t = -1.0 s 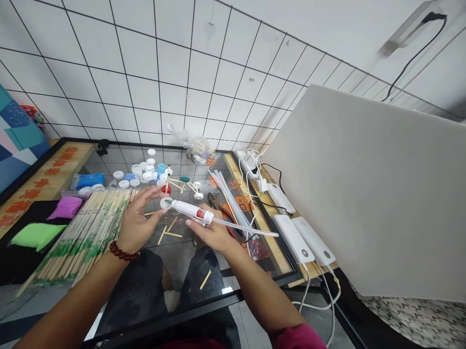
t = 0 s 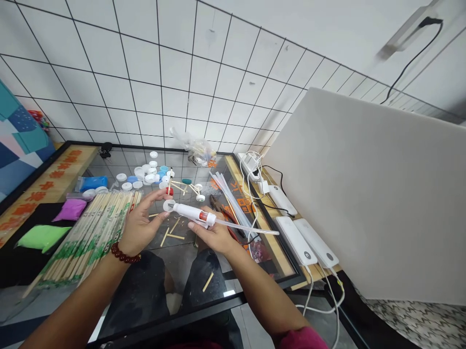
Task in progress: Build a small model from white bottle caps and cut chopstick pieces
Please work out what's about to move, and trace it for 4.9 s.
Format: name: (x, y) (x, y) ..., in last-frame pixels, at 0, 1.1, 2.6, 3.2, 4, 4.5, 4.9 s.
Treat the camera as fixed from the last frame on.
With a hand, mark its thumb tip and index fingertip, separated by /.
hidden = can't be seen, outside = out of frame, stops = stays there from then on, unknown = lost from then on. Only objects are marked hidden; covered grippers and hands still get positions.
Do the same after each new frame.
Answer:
white hot glue gun: (195, 214) (227, 189) (224, 180) stops
white bottle cap: (169, 206) (148, 193) (145, 193) (150, 195) (94, 184) (114, 188) (162, 204)
short cut chopstick piece: (176, 237) (176, 237) (176, 237) (176, 237) (176, 237) (172, 235) (180, 214)
left hand: (172, 210)/(168, 192) (148, 192)/(145, 189) (146, 192)/(141, 189) (144, 191)/(150, 192) (87, 184)/(95, 183) (108, 188)/(113, 186) (157, 199)/(163, 200)
right hand: (189, 224)/(198, 227) (218, 196)/(217, 194) (216, 186)/(218, 184) (177, 206)/(182, 187) (158, 217)/(160, 218) (173, 237)/(175, 237) (179, 219)/(176, 210)

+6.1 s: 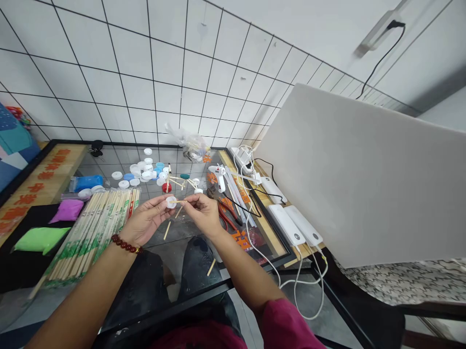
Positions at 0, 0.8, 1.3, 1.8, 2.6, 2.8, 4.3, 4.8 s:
white hot glue gun: (218, 175) (218, 175) (218, 175) (218, 175) (218, 175) (218, 175) (231, 167) (229, 183)
white bottle cap: (171, 202) (172, 202) (172, 204) (183, 206) (172, 209) (173, 209) (157, 217) (157, 217)
short cut chopstick piece: (180, 202) (179, 203) (179, 204) (179, 206) (178, 209) (178, 208) (160, 218) (160, 218)
left hand: (170, 202)/(173, 196) (173, 204)/(171, 195) (175, 206)/(173, 198) (183, 210)/(180, 201) (179, 215)/(177, 203) (179, 215)/(178, 203) (143, 194)/(141, 191) (169, 170)/(165, 168)
right hand: (181, 203)/(183, 203) (182, 204)/(183, 208) (184, 204)/(187, 209) (184, 209)/(184, 213) (184, 207)/(181, 212) (183, 206)/(182, 210) (224, 173)/(224, 171) (220, 188)/(218, 185)

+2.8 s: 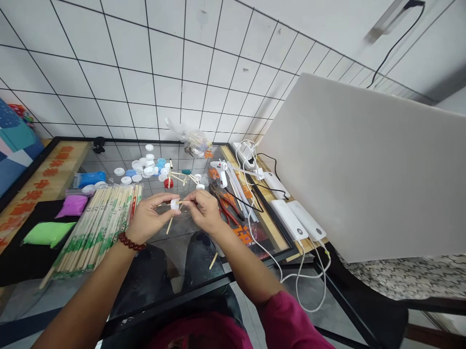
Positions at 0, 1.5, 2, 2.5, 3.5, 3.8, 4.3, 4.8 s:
white hot glue gun: (221, 172) (232, 162) (230, 178) (223, 182) (198, 200) (194, 203) stops
white bottle cap: (175, 205) (158, 212) stops
short cut chopstick piece: (180, 204) (162, 213) (162, 213) (162, 213) hidden hidden hidden hidden
left hand: (181, 210)/(179, 198) (144, 190)/(143, 187) (170, 166)/(166, 164) (169, 157)/(166, 160) (164, 200)/(168, 190) (162, 193)/(166, 189) (164, 194)/(168, 186) (174, 200)/(170, 186)
right hand: (184, 201)/(183, 206) (226, 168)/(225, 166) (221, 183)/(220, 180) (217, 187)/(217, 184) (195, 208)/(192, 203) (193, 212)/(190, 206) stops

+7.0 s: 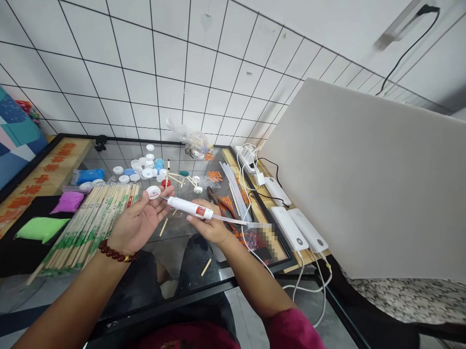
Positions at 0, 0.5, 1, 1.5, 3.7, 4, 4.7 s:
white hot glue gun: (191, 207) (193, 207) (190, 210) (193, 211) (221, 175) stops
left hand: (151, 187)/(164, 188) (160, 195)/(163, 191) (159, 206)/(158, 194) (157, 202)/(159, 200) unknown
right hand: (187, 217)/(187, 210) (188, 217)/(188, 210) (187, 220)/(187, 212) (188, 220)/(187, 212) (214, 185)/(218, 178) stops

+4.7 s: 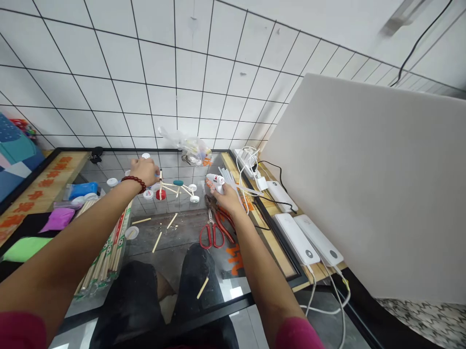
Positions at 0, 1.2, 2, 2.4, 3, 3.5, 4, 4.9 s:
white hot glue gun: (217, 183) (218, 182) (216, 182) (216, 182) (216, 182) (204, 189) (174, 219) (179, 217)
white bottle cap: hidden (141, 211) (141, 211) (141, 211) (141, 211) (143, 204) (144, 211) (129, 205)
right hand: (212, 191)/(214, 186) (212, 192)/(216, 190) (212, 193)/(216, 190) (212, 193)/(215, 190) (212, 192)/(215, 188) (199, 200)/(196, 194) (176, 232)/(170, 217) (179, 233)/(172, 222)

